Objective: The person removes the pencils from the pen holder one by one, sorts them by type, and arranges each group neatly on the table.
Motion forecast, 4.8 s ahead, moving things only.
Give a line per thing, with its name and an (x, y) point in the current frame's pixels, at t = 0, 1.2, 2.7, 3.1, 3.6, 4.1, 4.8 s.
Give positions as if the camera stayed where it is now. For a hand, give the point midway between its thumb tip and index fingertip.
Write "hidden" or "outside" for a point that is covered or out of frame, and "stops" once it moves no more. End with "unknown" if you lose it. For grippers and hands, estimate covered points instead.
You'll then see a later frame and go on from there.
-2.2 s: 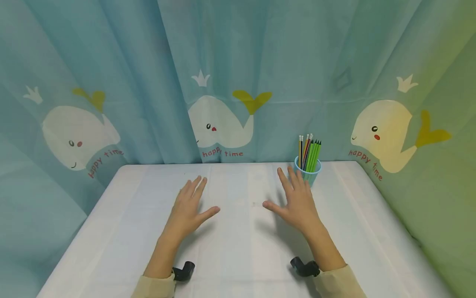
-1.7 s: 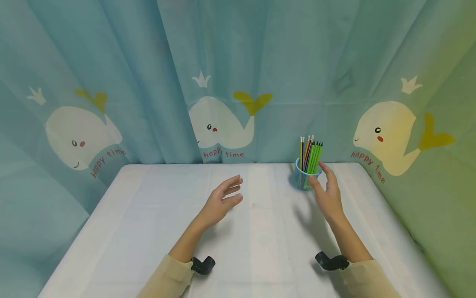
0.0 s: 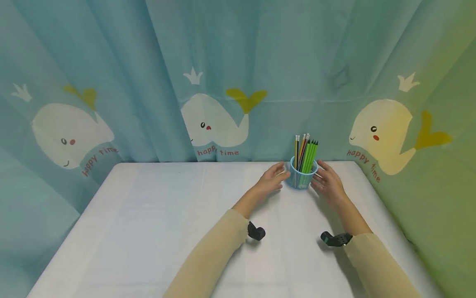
light blue pen holder with pencils: (303, 175) (289, 184) (256, 197) (247, 199) (238, 203) (229, 206) (230, 206)
left hand: (286, 168) (279, 178) (245, 197) (236, 197) (226, 199) stops
right hand: (320, 165) (304, 176) (269, 189) (260, 190) (251, 194) (244, 196) (240, 187)

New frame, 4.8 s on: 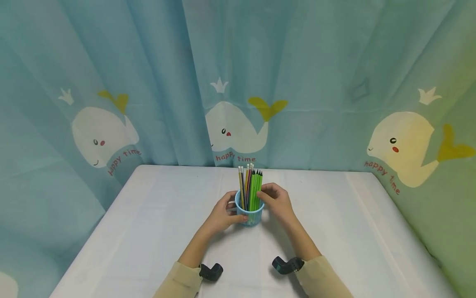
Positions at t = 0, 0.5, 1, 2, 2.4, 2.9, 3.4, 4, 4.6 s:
green pencil: (259, 193) (264, 189) (281, 181) (285, 191) (283, 198) (279, 202) (277, 208) stops
right hand: (259, 192) (264, 187) (283, 176) (284, 183) (282, 190) (277, 194) (274, 200) (272, 194) (261, 186)

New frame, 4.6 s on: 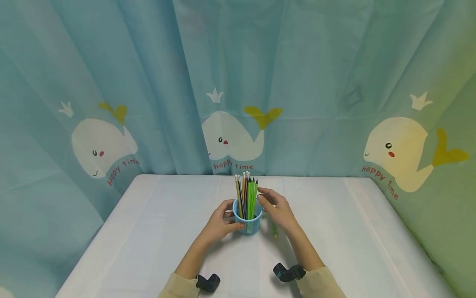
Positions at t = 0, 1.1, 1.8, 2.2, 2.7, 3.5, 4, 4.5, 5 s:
green pencil: (255, 197) (257, 204) (262, 200) (265, 196) (272, 192) (286, 189) (287, 196) (285, 205) (284, 210)
right hand: (258, 193) (256, 199) (264, 193) (268, 189) (276, 185) (288, 182) (288, 187) (287, 194) (284, 199)

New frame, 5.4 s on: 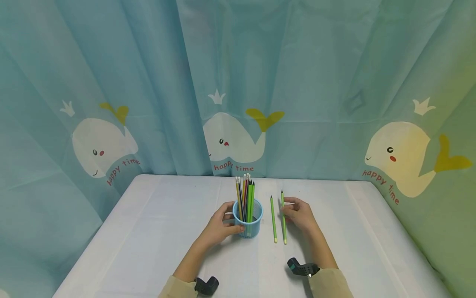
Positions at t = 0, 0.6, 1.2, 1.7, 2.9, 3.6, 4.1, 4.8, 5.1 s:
green pencil: hidden hidden hidden hidden (252, 202) (260, 197) (272, 196) (281, 198) (286, 201)
right hand: (282, 205) (281, 210) (277, 204) (267, 197) (253, 200) (264, 190) (278, 186) (288, 185) (291, 188)

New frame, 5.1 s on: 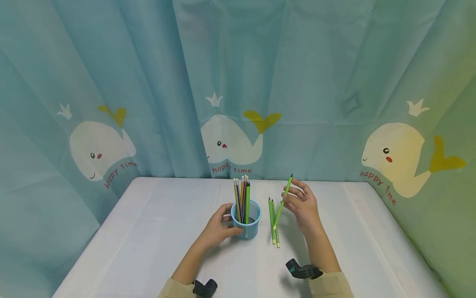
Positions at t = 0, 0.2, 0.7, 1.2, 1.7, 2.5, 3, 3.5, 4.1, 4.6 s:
green pencil: (283, 202) (285, 204) (287, 209) (285, 217) (284, 221) (278, 224) stops
green pencil: hidden hidden hidden hidden hidden hidden (248, 203) (249, 204) (254, 201) (258, 195)
right hand: (288, 189) (289, 190) (289, 196) (285, 203) (281, 208) (266, 194) (255, 190) (248, 193) (255, 189) (261, 181)

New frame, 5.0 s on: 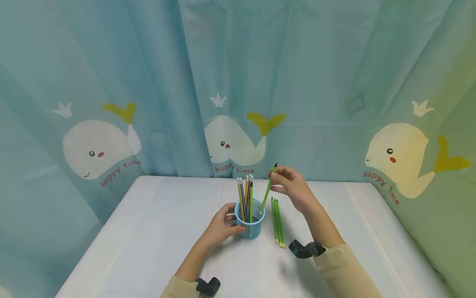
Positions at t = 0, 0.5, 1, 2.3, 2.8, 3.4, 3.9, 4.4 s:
green pencil: (269, 189) (273, 191) (280, 197) (292, 216) (290, 221) (285, 225) stops
right hand: (271, 175) (278, 176) (283, 182) (290, 200) (286, 207) (284, 210) (280, 203) (267, 197)

